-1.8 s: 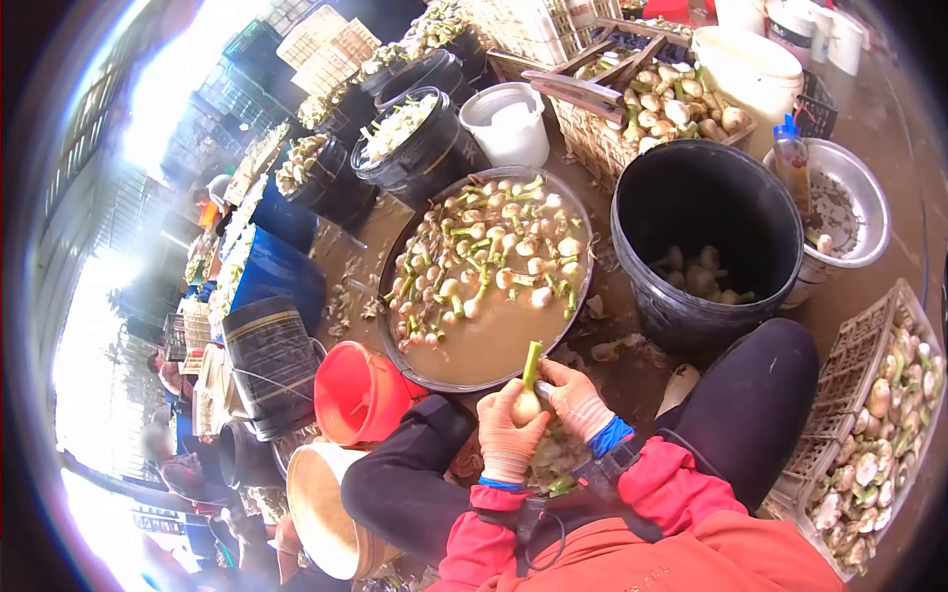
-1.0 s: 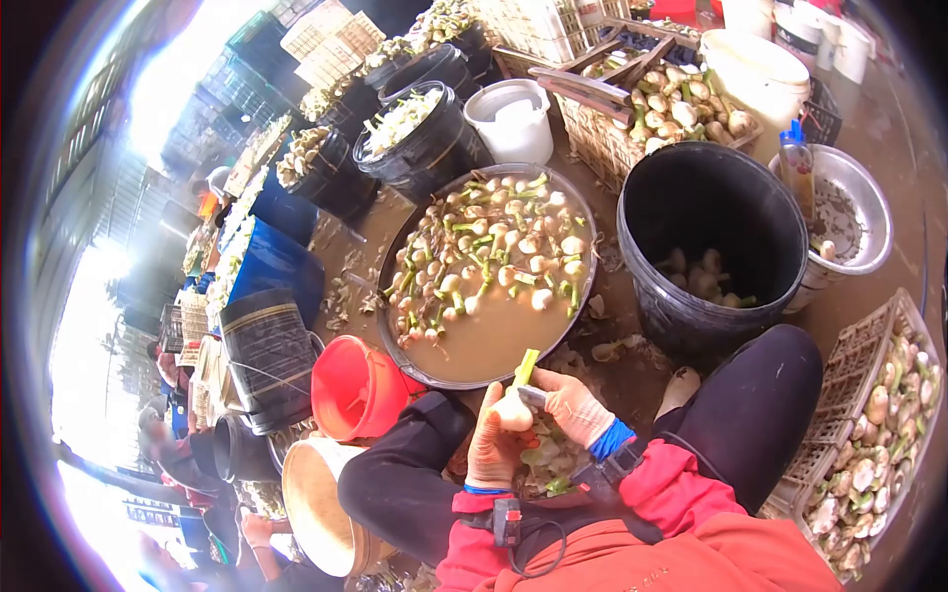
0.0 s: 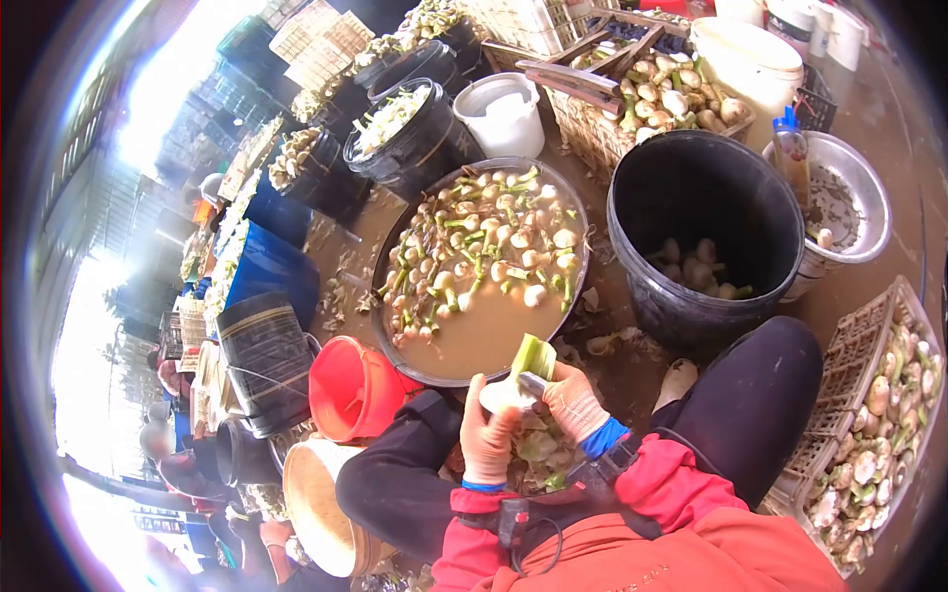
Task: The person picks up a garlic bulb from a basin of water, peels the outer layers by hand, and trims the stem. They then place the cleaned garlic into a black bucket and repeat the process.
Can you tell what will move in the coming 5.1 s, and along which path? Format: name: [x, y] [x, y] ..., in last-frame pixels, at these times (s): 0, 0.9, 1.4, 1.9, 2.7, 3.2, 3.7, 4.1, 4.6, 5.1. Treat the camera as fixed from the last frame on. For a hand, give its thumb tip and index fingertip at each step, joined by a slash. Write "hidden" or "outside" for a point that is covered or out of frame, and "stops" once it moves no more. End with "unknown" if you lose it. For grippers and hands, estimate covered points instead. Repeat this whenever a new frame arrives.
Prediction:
garlic bulb with green stem: [501, 397] [525, 441] [512, 434] [515, 414] [504, 401] [494, 419] [492, 422] [486, 421] [693, 207] [708, 313]
small metal knife: [533, 383] [552, 368] [513, 411] [532, 385] [521, 389] [531, 384] [514, 412] [556, 364] [543, 380] [532, 393]
left hand: [511, 407]/[488, 383] [505, 454]/[521, 397] [504, 432]/[500, 392] [485, 416]/[490, 408] [458, 415]/[467, 402] [462, 414]/[486, 400] [457, 414]/[484, 407] [461, 406]/[492, 394] [576, 273]/[620, 253] [546, 290]/[532, 283]
right hand: [525, 382]/[520, 365] [547, 368]/[539, 351] [504, 415]/[494, 392] [528, 385]/[522, 367] [514, 394]/[510, 372] [526, 390]/[518, 364] [507, 412]/[501, 389] [554, 365]/[548, 366] [537, 404]/[537, 401] [535, 394]/[527, 385]

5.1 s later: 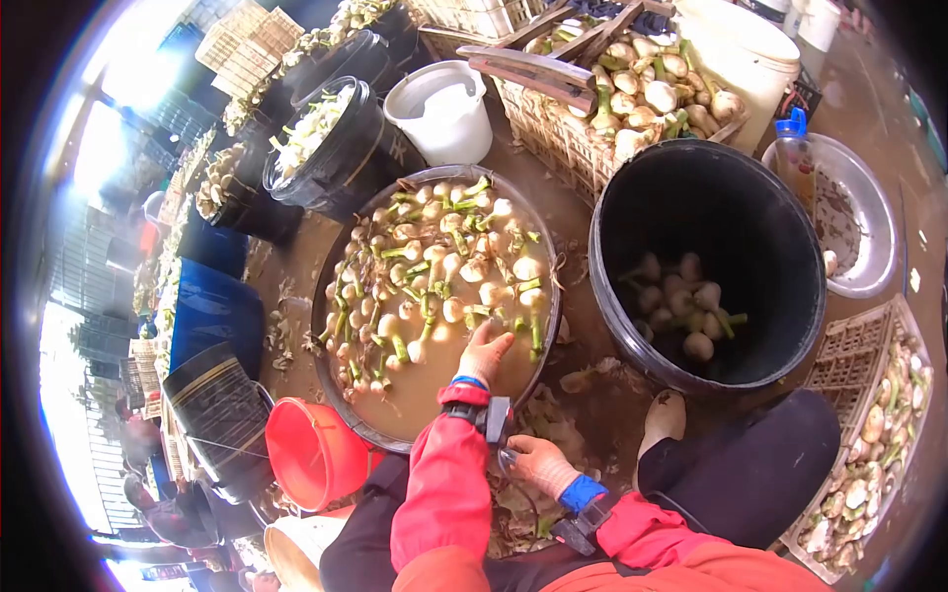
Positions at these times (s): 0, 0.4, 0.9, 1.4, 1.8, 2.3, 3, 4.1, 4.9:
garlic bulb with green stem: [515, 346] [527, 339] [523, 358] [505, 474] [510, 491] [496, 494] [494, 489] [491, 514] [481, 515]
small metal knife: [507, 457] [509, 453] [517, 446] [517, 463] [524, 473] [516, 477] [513, 476] [501, 493] [501, 497]
left hand: [509, 335]/[491, 322] [522, 330]/[518, 321] [535, 368]/[524, 346] [521, 478]/[497, 447] [519, 495]/[493, 464] [487, 496]/[485, 478] [493, 499]/[497, 478] [490, 510]/[477, 484] [477, 528]/[448, 488]
right hand: [511, 459]/[500, 447] [514, 462]/[505, 449] [517, 452]/[509, 441] [509, 462]/[502, 434] [511, 478]/[502, 455] [504, 481]/[497, 464] [513, 479]/[496, 466] [501, 496]/[485, 474] [495, 502]/[478, 481]

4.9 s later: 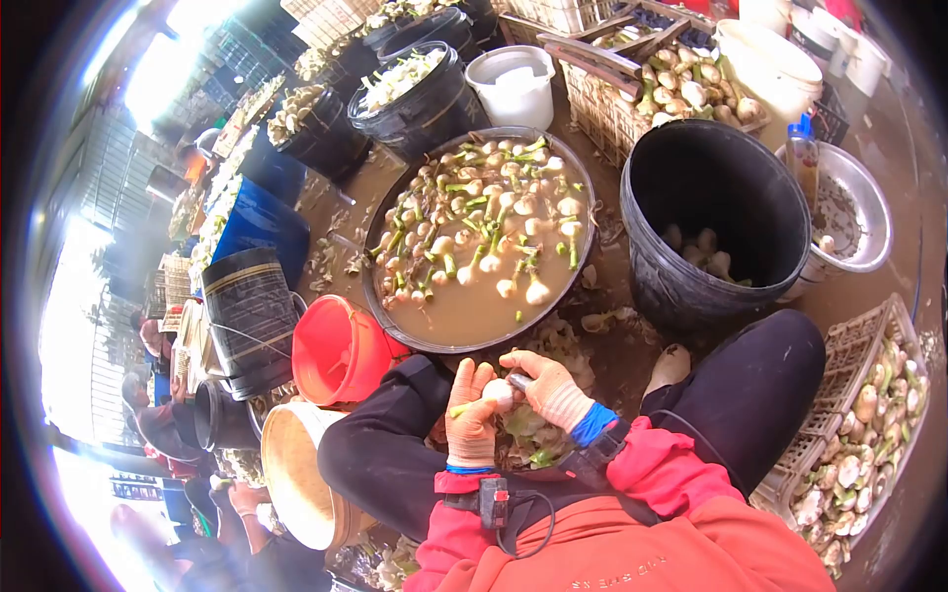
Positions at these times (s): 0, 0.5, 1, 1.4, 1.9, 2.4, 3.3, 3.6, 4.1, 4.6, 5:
garlic bulb with green stem: [505, 287] [505, 287] [505, 287] [516, 305] [530, 327] [522, 356] [505, 369] [509, 384] [497, 399] [491, 396] [483, 387]
small metal knife: [518, 382] [525, 376] [506, 386] [522, 365] [544, 334] [544, 353] [533, 360] [534, 360] [527, 363] [510, 382] [532, 356]
left hand: [491, 404]/[473, 363] [486, 402]/[470, 357] [267, 432]/[278, 386] [511, 282]/[500, 276] [533, 345]/[524, 316] [502, 365]/[514, 346] [468, 365]/[483, 359] [482, 371]/[498, 368] [488, 391]/[488, 366] [510, 400]/[474, 377] [454, 393]/[468, 374]
right hand: [512, 386]/[501, 362] [518, 381]/[508, 356] [520, 390]/[507, 375] [528, 367]/[521, 353] [544, 330]/[545, 303] [536, 350]/[528, 328] [522, 360]/[514, 342] [522, 358]/[518, 338] [525, 363]/[516, 346] [501, 382]/[497, 354] [526, 350]/[514, 327]

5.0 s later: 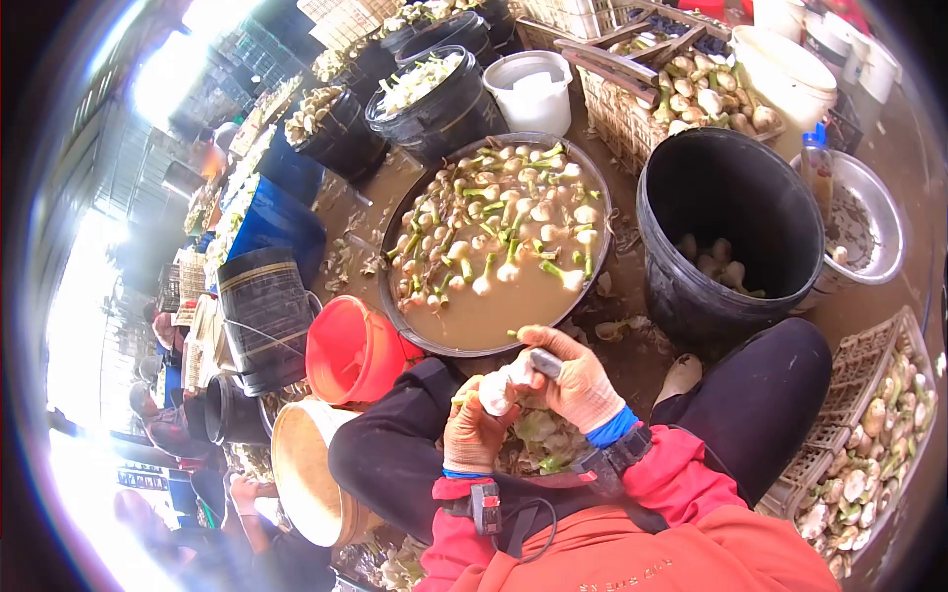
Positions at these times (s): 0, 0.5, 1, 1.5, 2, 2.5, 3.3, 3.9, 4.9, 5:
garlic bulb with green stem: [496, 392] [500, 391] [509, 392] [478, 400] [483, 409] [325, 413] hidden hidden hidden hidden
garlic bulb with green stem: [572, 280] [572, 280] [572, 280] [572, 280] [572, 280] [572, 280] [572, 280] [533, 325] [461, 384] [449, 392]
small metal knife: [545, 363] [523, 380] [527, 386] [537, 365] [495, 414] [528, 387] [550, 357] [565, 336] [460, 390] [466, 399]
left hand: [467, 397]/[482, 379] [491, 404]/[484, 390] [519, 406]/[517, 392] [449, 409]/[452, 390] [468, 394]/[480, 396] [297, 419]/[309, 403] [549, 283]/[544, 270] [544, 332]/[514, 287] [472, 385]/[460, 363] [416, 413]/[439, 399]
right hand: [540, 357]/[529, 334] [524, 381]/[513, 356] [529, 387]/[516, 366] [540, 371]/[536, 349] [490, 417]/[485, 403] [525, 391]/[514, 381] [541, 395]/[522, 383] [556, 338]/[551, 327] [469, 419]/[450, 397] [464, 411]/[448, 396]

